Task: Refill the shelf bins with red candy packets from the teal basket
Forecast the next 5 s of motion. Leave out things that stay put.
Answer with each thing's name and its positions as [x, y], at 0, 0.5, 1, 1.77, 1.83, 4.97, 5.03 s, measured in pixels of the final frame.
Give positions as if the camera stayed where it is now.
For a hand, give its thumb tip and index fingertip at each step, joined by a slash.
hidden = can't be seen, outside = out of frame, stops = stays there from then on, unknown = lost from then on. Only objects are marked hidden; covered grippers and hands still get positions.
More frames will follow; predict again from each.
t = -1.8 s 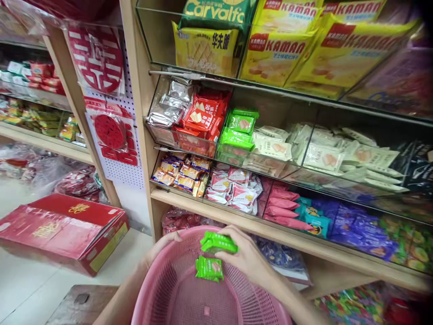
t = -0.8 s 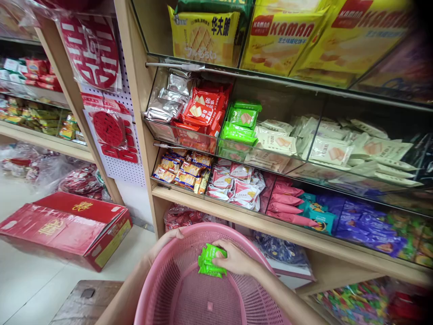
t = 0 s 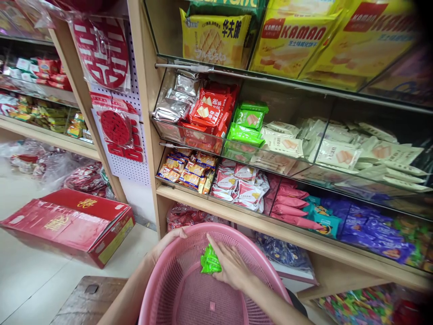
green snack packet: [250, 117] [250, 117] [250, 117] [250, 117] [250, 117] [286, 110] [289, 119]
right hand: [216, 278]/[210, 237] [215, 282]/[208, 238] [218, 278]/[209, 237] [215, 278]/[211, 235] [214, 280]/[211, 235] [289, 124]/[298, 94] [295, 132]/[307, 97]

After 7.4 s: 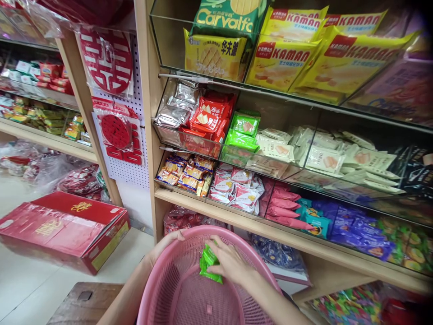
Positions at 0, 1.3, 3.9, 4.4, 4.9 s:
pair of green snack packets: [245, 125] [245, 125] [242, 123] [243, 122] [260, 133]
right hand: [207, 272]/[204, 242] [220, 270]/[211, 239] [245, 124]/[247, 115] [245, 125]/[248, 120] [266, 145]/[266, 125]

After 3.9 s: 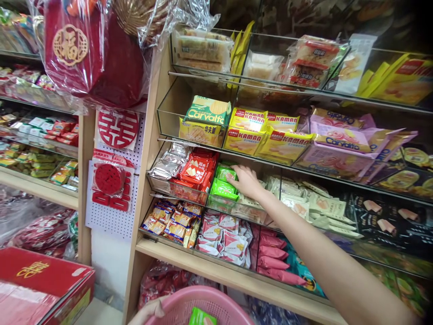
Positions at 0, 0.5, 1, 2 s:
pair of green snack packets: [227, 173] [228, 173] [240, 187] [207, 319]
right hand: [229, 176]/[230, 168] [229, 177]/[232, 172] [244, 200]/[242, 184] [211, 313]/[212, 316]

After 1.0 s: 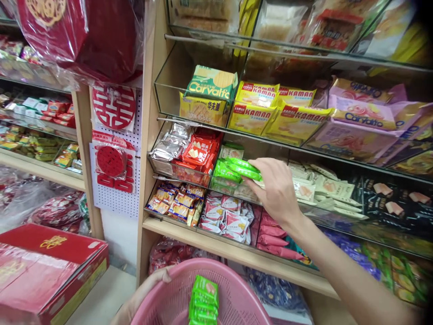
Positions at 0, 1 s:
pair of green snack packets: [244, 169] [209, 285]
right hand: [248, 181]/[247, 164] [212, 280]/[214, 282]

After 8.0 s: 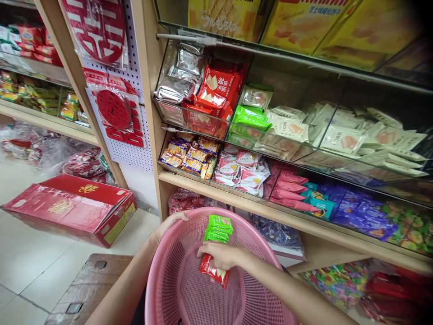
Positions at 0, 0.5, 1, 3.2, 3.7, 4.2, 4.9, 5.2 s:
pink plastic basket: [216, 276] [216, 276] [215, 263] hidden hidden [209, 237] [228, 271] [228, 271]
red wafer packet: [214, 270] [213, 266] [210, 265] hidden hidden hidden [223, 262] [223, 262]
bunch of red wafer packets: [216, 87] [216, 87] [216, 87] [210, 79] [210, 69] [256, 189] [232, 252] [236, 269]
right hand: [214, 263]/[198, 260] [218, 284]/[220, 265] [217, 274]/[215, 255] [216, 85]/[219, 66] [221, 77]/[219, 45] [258, 198]/[261, 182] [241, 255]/[231, 247] [239, 260]/[230, 250]

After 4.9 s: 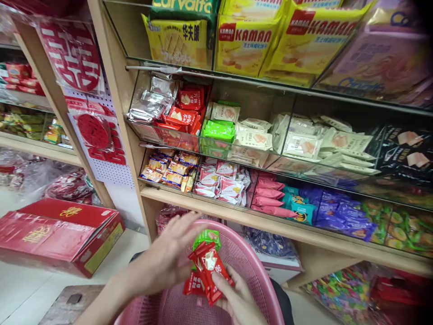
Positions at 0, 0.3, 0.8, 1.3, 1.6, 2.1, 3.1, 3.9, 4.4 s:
bunch of red wafer packets: [211, 270] [215, 290] [213, 273] [210, 271] [211, 290] [210, 275] hidden [197, 295] [209, 285]
left hand: [187, 259]/[209, 226] [203, 296]/[230, 265] [209, 295]/[213, 257] [208, 282]/[209, 249] [204, 317]/[212, 271] [199, 286]/[205, 264] unknown
right hand: [217, 273]/[211, 265] [214, 279]/[210, 269] [217, 306]/[209, 264] [209, 309]/[206, 271] [208, 324]/[205, 282] [212, 279]/[200, 281] outside/[187, 301] [225, 274]/[218, 264] [231, 272]/[233, 259]

